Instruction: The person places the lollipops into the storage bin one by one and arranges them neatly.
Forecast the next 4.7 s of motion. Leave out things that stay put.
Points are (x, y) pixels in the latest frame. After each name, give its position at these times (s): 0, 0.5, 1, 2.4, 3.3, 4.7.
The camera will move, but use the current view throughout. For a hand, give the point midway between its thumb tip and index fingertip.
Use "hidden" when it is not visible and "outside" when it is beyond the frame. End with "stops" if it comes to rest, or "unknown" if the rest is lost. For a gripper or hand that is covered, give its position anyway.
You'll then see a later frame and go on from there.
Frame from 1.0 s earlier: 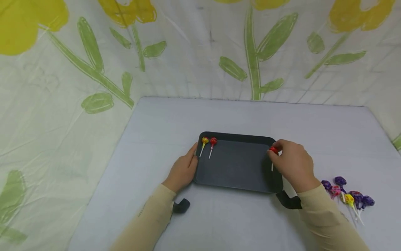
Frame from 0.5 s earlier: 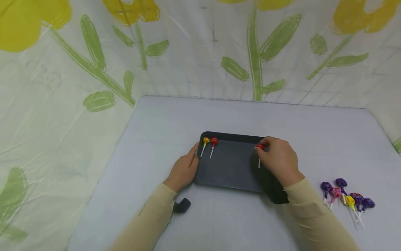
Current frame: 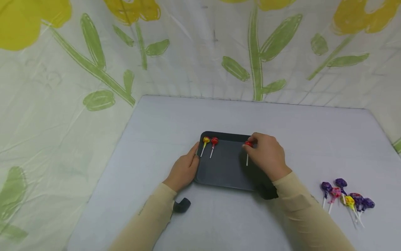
red lollipop: (248, 146) (236, 143) (229, 143) (222, 143) stops
right hand: (244, 147) (230, 144) (224, 144) (218, 144) (218, 143) (235, 143)

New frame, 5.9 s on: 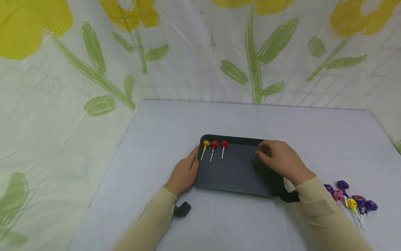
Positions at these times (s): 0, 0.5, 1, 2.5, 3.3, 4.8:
purple lollipop: (328, 188) (328, 188) (328, 188) (328, 188) (328, 190) (303, 163)
right hand: (255, 152) (264, 158) (276, 162) (320, 183) (324, 189) (297, 162)

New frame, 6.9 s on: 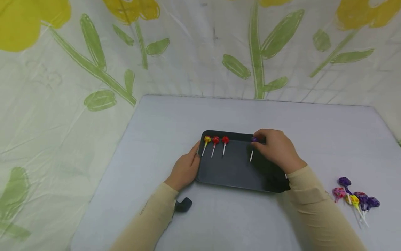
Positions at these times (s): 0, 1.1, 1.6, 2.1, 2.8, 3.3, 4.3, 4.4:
purple lollipop: (254, 142) (235, 141) stops
right hand: (250, 142) (233, 141) (231, 142) (233, 142) (243, 151) (250, 152) (270, 152) (271, 153)

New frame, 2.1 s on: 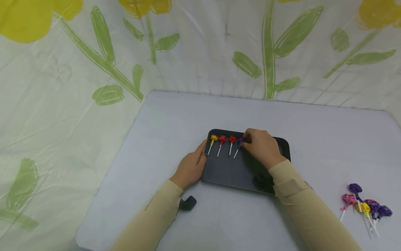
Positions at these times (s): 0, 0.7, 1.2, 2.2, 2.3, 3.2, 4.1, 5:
right hand: (240, 142) (250, 152) (258, 153) (279, 154) (280, 155) (302, 165) (325, 185) (337, 196)

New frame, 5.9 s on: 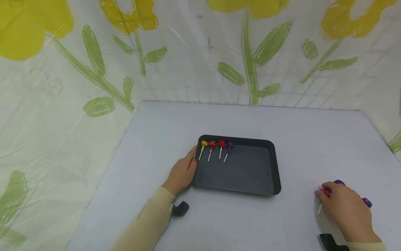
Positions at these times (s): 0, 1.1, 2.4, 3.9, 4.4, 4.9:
pink lollipop: (326, 193) (301, 172) (281, 160) (270, 153) (265, 150) (260, 148)
right hand: (317, 192) (294, 171) (275, 159) (265, 153) (260, 150) (254, 148)

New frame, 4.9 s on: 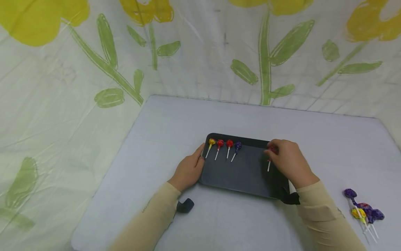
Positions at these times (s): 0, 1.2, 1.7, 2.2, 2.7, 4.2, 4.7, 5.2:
pink lollipop: (273, 151) (257, 149) (251, 149) (248, 149) stops
right hand: (264, 150) (253, 148) (246, 149) (245, 148) (244, 148) (249, 148) (253, 148) (259, 148)

